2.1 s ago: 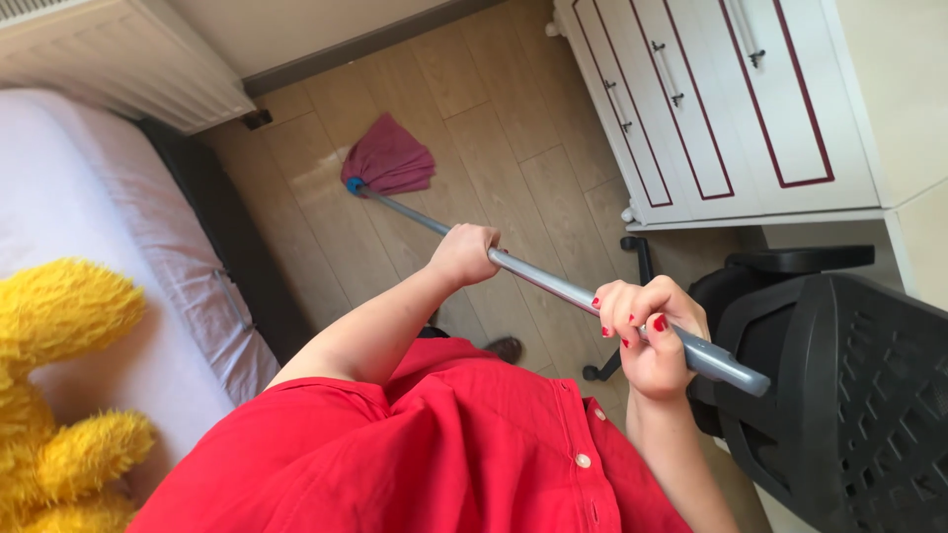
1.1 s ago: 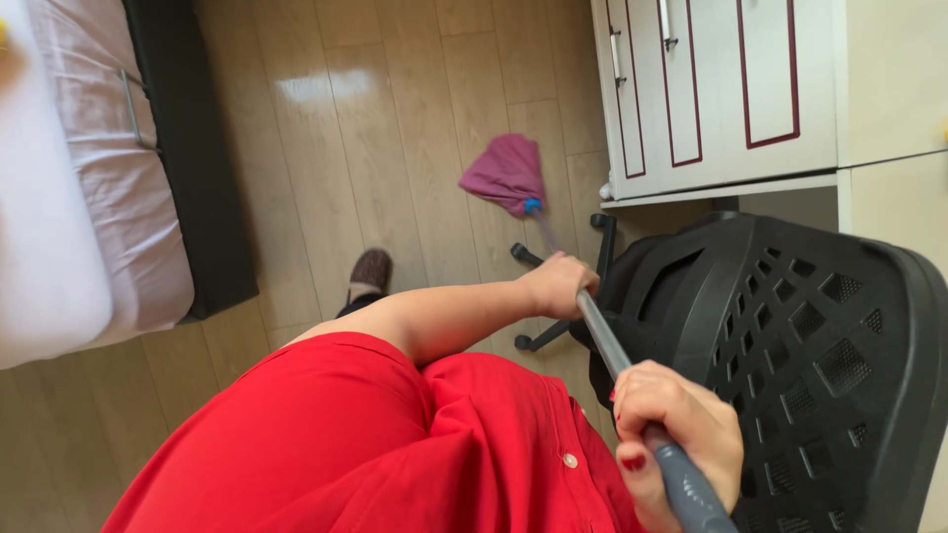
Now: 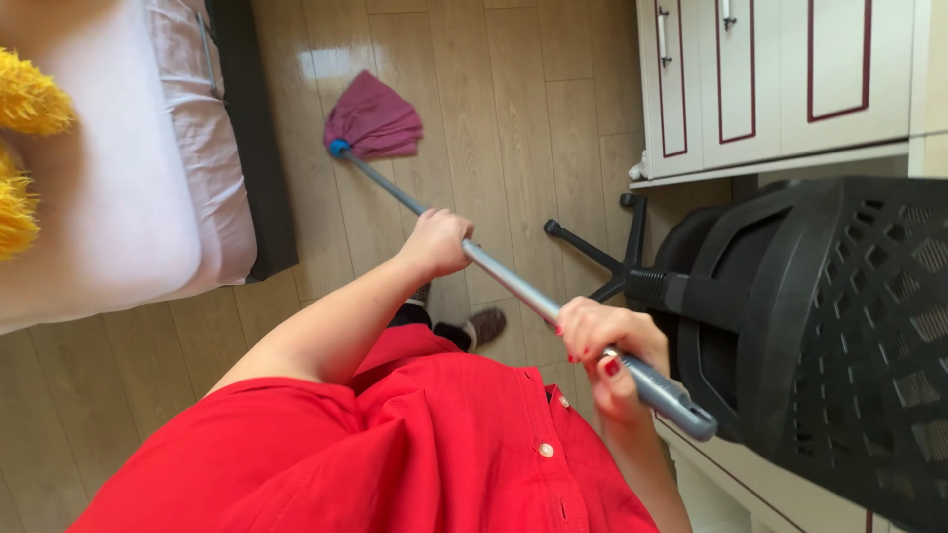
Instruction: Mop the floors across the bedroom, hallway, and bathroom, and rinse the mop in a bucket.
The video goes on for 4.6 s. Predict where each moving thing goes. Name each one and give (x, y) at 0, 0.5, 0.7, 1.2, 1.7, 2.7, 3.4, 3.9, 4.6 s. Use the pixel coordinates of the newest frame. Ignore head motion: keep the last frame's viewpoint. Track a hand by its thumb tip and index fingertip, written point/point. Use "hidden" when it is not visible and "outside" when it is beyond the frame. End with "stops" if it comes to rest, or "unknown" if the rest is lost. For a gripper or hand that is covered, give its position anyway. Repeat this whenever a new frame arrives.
mop with purple head and grey handle: (415, 207) (483, 318) (545, 374) (588, 501) (489, 447) (643, 530) outside outside (685, 509)
black office chair: (770, 311) (770, 311) (770, 311) (770, 311) (770, 311) (770, 311) (718, 320) (686, 278) (573, 190)
left hand: (472, 253)/(461, 249) (519, 326)/(502, 322) (566, 372)/(551, 368) (604, 476)/(594, 466) (518, 420)/(511, 414) (588, 463)/(603, 433) (723, 420)/(707, 392) (669, 349)/(639, 324) (537, 246)/(516, 242)
right hand: (605, 362)/(594, 356) outside outside outside outside outside outside outside outside

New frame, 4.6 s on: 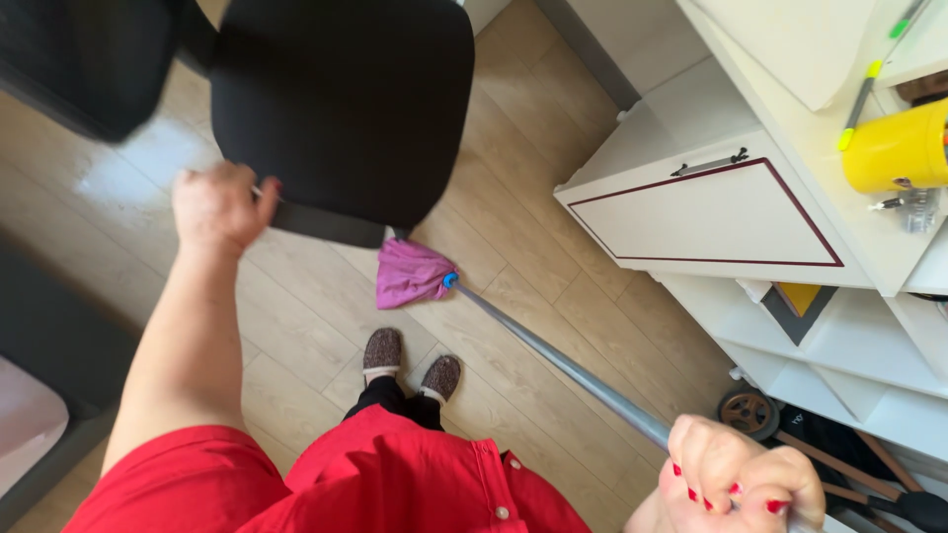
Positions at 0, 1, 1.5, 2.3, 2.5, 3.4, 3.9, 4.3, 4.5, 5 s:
mop with purple head and grey handle: (518, 332) (542, 295) (599, 227) (596, 95) (642, 89) (654, 140) (652, 138) (616, 80) (616, 101) (691, 258)
black office chair: (326, 104) (256, 85) stops
left hand: (273, 181)/(248, 193) (549, 315)/(551, 310) (585, 237)/(552, 203) (578, 129)/(576, 85) (620, 126)/(622, 90) (598, 219)/(575, 199) (611, 190)/(594, 176) (604, 143)/(591, 138) (610, 159)/(600, 156) (658, 277)/(649, 278)
right hand: (781, 497)/(748, 492) (763, 511)/(752, 493) (662, 349)/(670, 343) (593, 116)/(609, 129) (667, 94)/(671, 104) (750, 102)/(764, 102) (733, 133)/(761, 105) (680, 168)/(697, 137) (760, 192)/(744, 164) (906, 422)/(837, 389)

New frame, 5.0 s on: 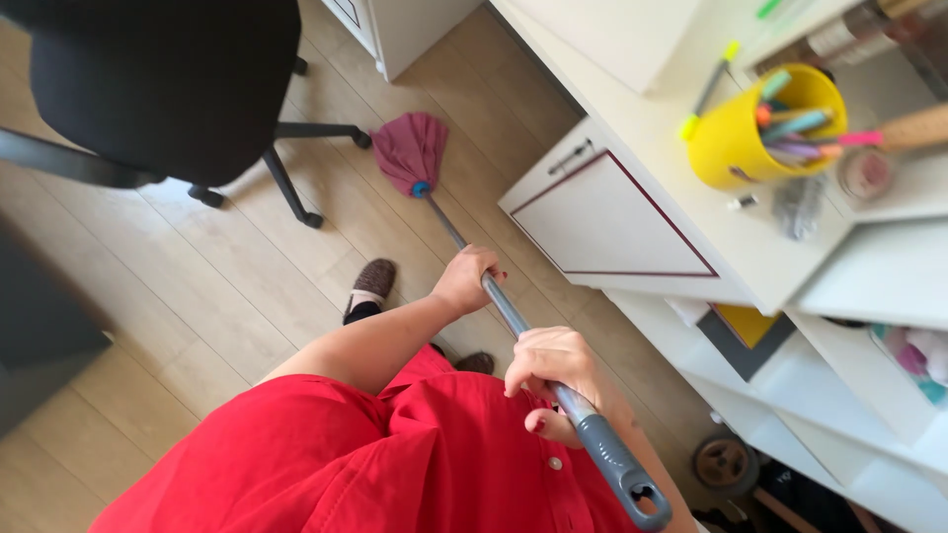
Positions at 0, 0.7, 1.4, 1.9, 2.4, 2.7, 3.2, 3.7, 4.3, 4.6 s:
mop with purple head and grey handle: (462, 246) (521, 395) (318, 365) (233, 451) (147, 435) (138, 474) (229, 523) (462, 449) outside outside
left hand: (500, 277)/(489, 277) (576, 416)/(565, 401) (404, 356)/(399, 348) (362, 396)/(360, 391) (262, 389)/(257, 383) (242, 413)/(236, 410) (343, 418)/(339, 422) (524, 390)/(523, 386) (535, 475)/(537, 468) (423, 526)/(424, 517)
right hand: (525, 426)/(520, 391) outside/(595, 523) outside outside (232, 519)/outside outside/(189, 510) outside outside outside outside

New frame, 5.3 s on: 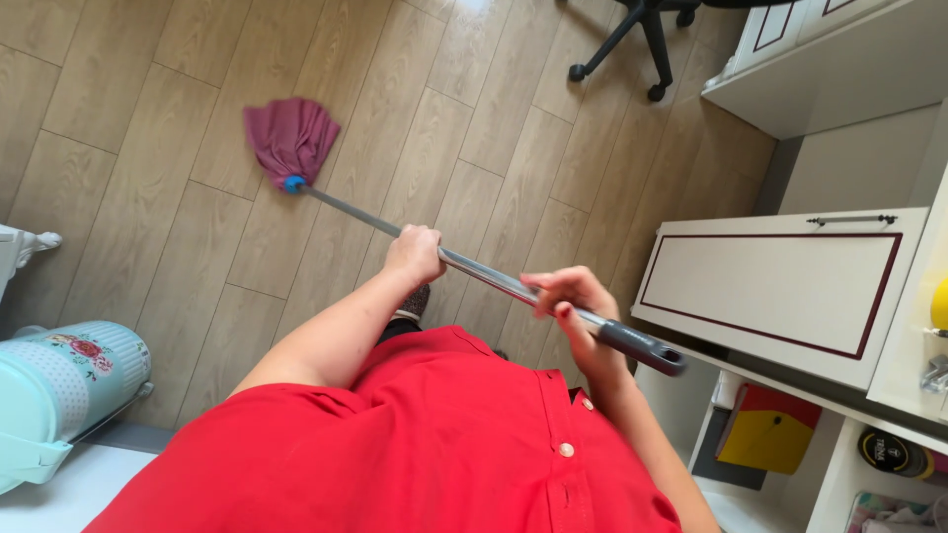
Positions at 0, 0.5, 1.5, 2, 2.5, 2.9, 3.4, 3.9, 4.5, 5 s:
mop with purple head and grey handle: (394, 231) (575, 302) (658, 399) (485, 322) (398, 346) (528, 400) (686, 472) outside (492, 438) (392, 458)
left hand: (439, 260)/(435, 252) (584, 330)/(568, 324) (653, 431)/(651, 430) (518, 339)/(516, 338) (432, 350)/(435, 349) (542, 402)/(527, 401) (649, 470)/(644, 462) outside (513, 444)/(507, 439) (433, 449)/(424, 443)
right hand: (559, 306)/(545, 293) outside/(705, 491) outside (688, 442)/(665, 439) (560, 440)/(547, 441) outside outside outside outside outside

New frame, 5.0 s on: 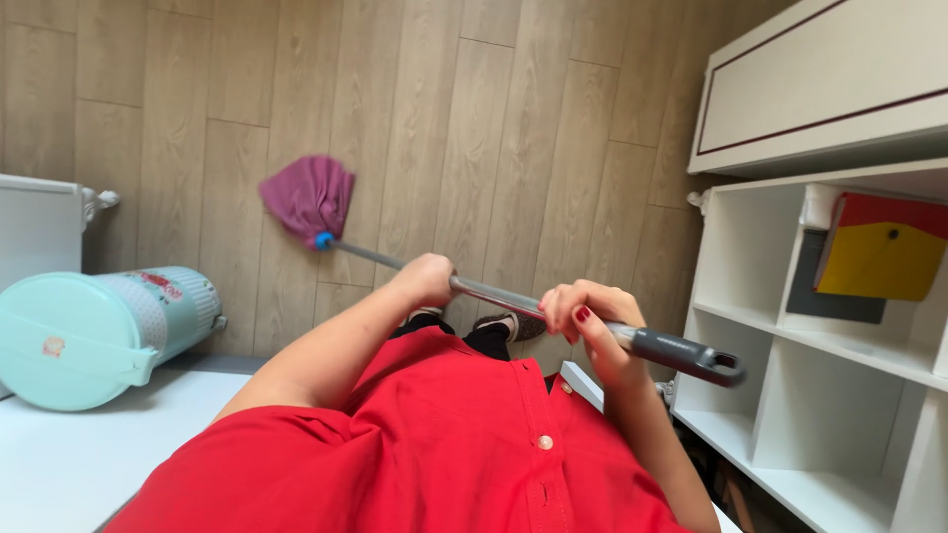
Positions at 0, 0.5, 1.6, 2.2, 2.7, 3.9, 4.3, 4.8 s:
mop with purple head and grey handle: (400, 265) (610, 263) (870, 403) (931, 483) (894, 513) outside outside (761, 526)
white door with metal handle: (584, 388) (584, 388) (584, 388) (584, 388) (584, 388) (584, 388) (584, 388) outside
left hand: (461, 291)/(451, 290) (620, 297)/(606, 298) (761, 395)/(776, 384) (830, 454)/(819, 457) (803, 493)/(797, 488) outside outside outside/(740, 523)
right hand: (581, 309)/(570, 328) (820, 484)/(787, 462) outside outside outside outside outside outside

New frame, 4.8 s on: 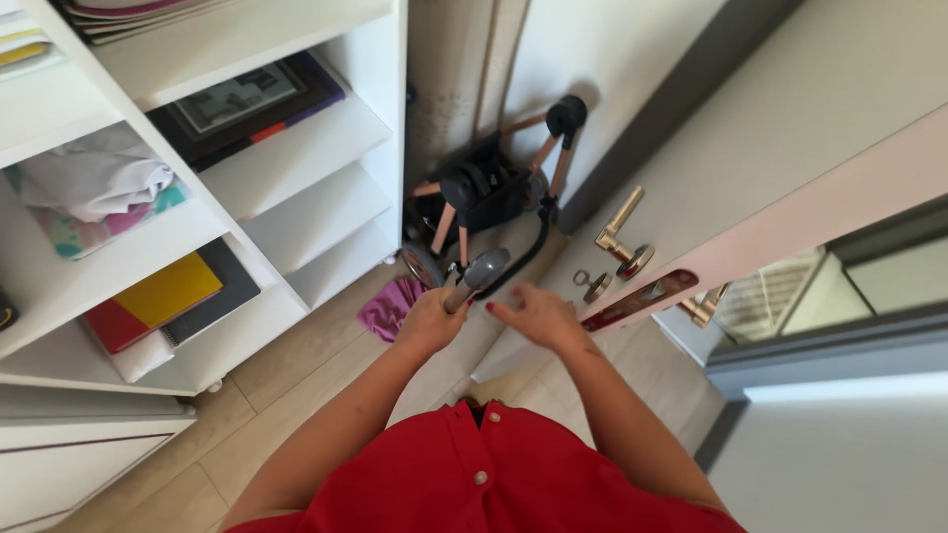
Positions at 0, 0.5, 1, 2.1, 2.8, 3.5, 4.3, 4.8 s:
mop with purple head and grey handle: (452, 301) (468, 326) (474, 345) (531, 282) (516, 267) (441, 344) (427, 348) (575, 276)
left hand: (466, 305)/(462, 310) (473, 330)/(469, 332) (483, 369)/(481, 362) (535, 308)/(525, 287) (533, 283)/(526, 277) (462, 359)/(456, 360) (456, 371)/(449, 370) (573, 300)/(577, 289)
right hand: (489, 309)/(518, 294) (495, 357)/(488, 294) (488, 372)/(498, 385) (474, 324)/(495, 319) (459, 294)/(469, 289) (348, 425)/(363, 406) (464, 284)/(490, 266) (588, 251)/(615, 255)

